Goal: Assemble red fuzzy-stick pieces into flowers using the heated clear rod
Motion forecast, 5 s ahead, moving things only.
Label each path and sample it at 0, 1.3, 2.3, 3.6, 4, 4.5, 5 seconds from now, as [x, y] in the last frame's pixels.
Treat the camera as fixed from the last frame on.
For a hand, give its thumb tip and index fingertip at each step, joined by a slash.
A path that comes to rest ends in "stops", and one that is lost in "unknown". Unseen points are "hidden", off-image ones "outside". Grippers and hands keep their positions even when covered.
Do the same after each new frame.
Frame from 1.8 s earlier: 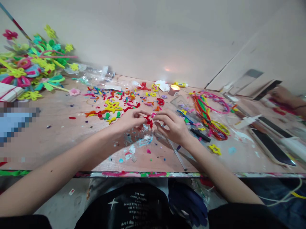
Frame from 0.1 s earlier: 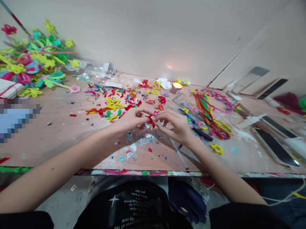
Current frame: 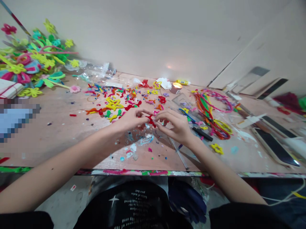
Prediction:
right hand: [157, 123]/[155, 122] [160, 117]/[161, 115] [155, 126]/[153, 126] [155, 125]/[152, 124] [154, 126]/[151, 126] [157, 121]/[154, 121] [157, 121]/[153, 120]

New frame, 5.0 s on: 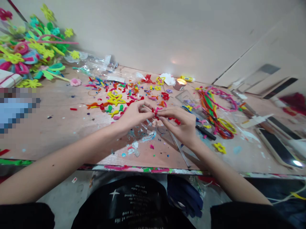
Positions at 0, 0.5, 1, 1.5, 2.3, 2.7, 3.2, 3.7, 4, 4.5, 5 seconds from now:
red fuzzy-stick flower: [156, 114] [153, 115] [155, 115] [154, 115] [157, 115] [158, 116] [157, 116] [158, 119] [157, 121] [158, 128] [159, 122]
left hand: [156, 115]/[155, 111] [152, 119]/[154, 115] [153, 118]/[153, 113] [152, 119]/[154, 115] [154, 117]/[153, 113] [156, 118]/[155, 115] [157, 119]/[154, 115] [155, 121]/[154, 115] [153, 122]/[155, 117] [154, 126]/[157, 122] [157, 120]/[159, 117]
right hand: [161, 117]/[157, 116] [157, 123]/[154, 121] [162, 116]/[159, 115] [159, 119]/[156, 119] [163, 112]/[161, 112] [160, 115]/[160, 113] [160, 116]/[161, 115] [160, 116]/[158, 119] [159, 120]/[159, 123] [161, 126]/[164, 129] [160, 118]/[162, 121]

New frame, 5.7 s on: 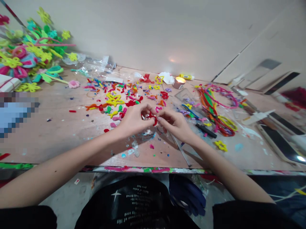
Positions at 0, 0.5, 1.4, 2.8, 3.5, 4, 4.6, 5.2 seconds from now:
red fuzzy-stick flower: [155, 120] [156, 121] [154, 123] [146, 99] [148, 100] [152, 108] [151, 108] [155, 111]
left hand: [152, 120]/[155, 116] [155, 118]/[157, 116] [153, 122]/[156, 120] [147, 100]/[146, 98] [146, 98]/[146, 97] [152, 106]/[152, 105] [154, 112]/[150, 113] [155, 113]/[151, 115]
right hand: [157, 118]/[157, 121] [156, 118]/[159, 121] [156, 121]/[157, 125] [167, 106]/[165, 107] [157, 103]/[153, 99] [154, 106]/[151, 108] [154, 107]/[155, 111] [158, 106]/[157, 113]

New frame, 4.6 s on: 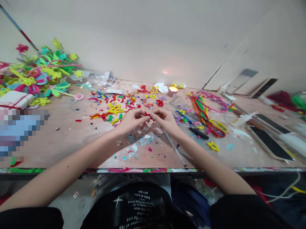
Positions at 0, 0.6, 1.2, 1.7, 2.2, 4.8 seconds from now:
red fuzzy-stick flower: [148, 115] [151, 117] [151, 120] [152, 120] [151, 119] [154, 116]

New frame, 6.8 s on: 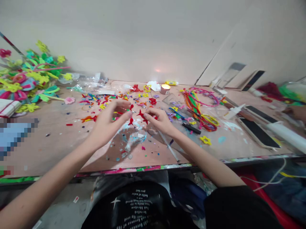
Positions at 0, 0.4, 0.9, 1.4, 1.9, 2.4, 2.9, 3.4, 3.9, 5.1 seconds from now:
red fuzzy-stick flower: [142, 116] [141, 117] [121, 100] [114, 93] [125, 104] [133, 108] [139, 112] stops
small red fuzzy-stick piece: [131, 122] [131, 122] [131, 122] [131, 122] [135, 114] [141, 114] [139, 119] [138, 119] [138, 117] [138, 116]
left hand: [134, 113]/[133, 107] [144, 119]/[141, 118] [123, 102]/[118, 99] [114, 94]/[108, 93] [126, 105]/[122, 103] [135, 111]/[130, 111] [139, 117]/[136, 116] [140, 118]/[135, 116] [140, 119]/[136, 118] [140, 119]/[138, 121]
right hand: [143, 114]/[146, 120] [142, 117]/[143, 122] [153, 114]/[154, 117] [137, 118]/[136, 121] [138, 115]/[138, 116] [144, 113]/[145, 113] [138, 121]/[141, 119] [135, 123]/[141, 120] [136, 120]/[142, 118] [137, 120]/[143, 118]

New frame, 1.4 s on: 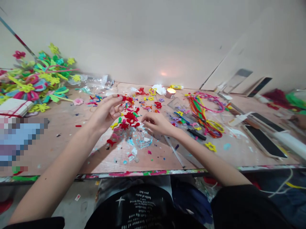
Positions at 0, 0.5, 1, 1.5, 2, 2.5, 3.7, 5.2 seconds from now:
red fuzzy-stick flower: [126, 99] [134, 109] [142, 113] [147, 117] [147, 118] [146, 118] [147, 118] [149, 124]
small red fuzzy-stick piece: [136, 125] [141, 118] [150, 119] [147, 124] [147, 124] [146, 122] [147, 121] [149, 126]
left hand: [126, 100]/[120, 98] [135, 109]/[131, 107] [144, 116]/[139, 116] [148, 122]/[144, 120] [149, 123]/[143, 121] [148, 124]/[144, 123] [148, 124]/[146, 126] [149, 125]/[147, 128]
right hand: [144, 122]/[143, 124] [145, 119]/[145, 120] [153, 119]/[154, 118] [147, 126]/[149, 124] [144, 128]/[149, 125] [145, 126]/[150, 123] [146, 125]/[151, 123] [151, 119]/[147, 118]

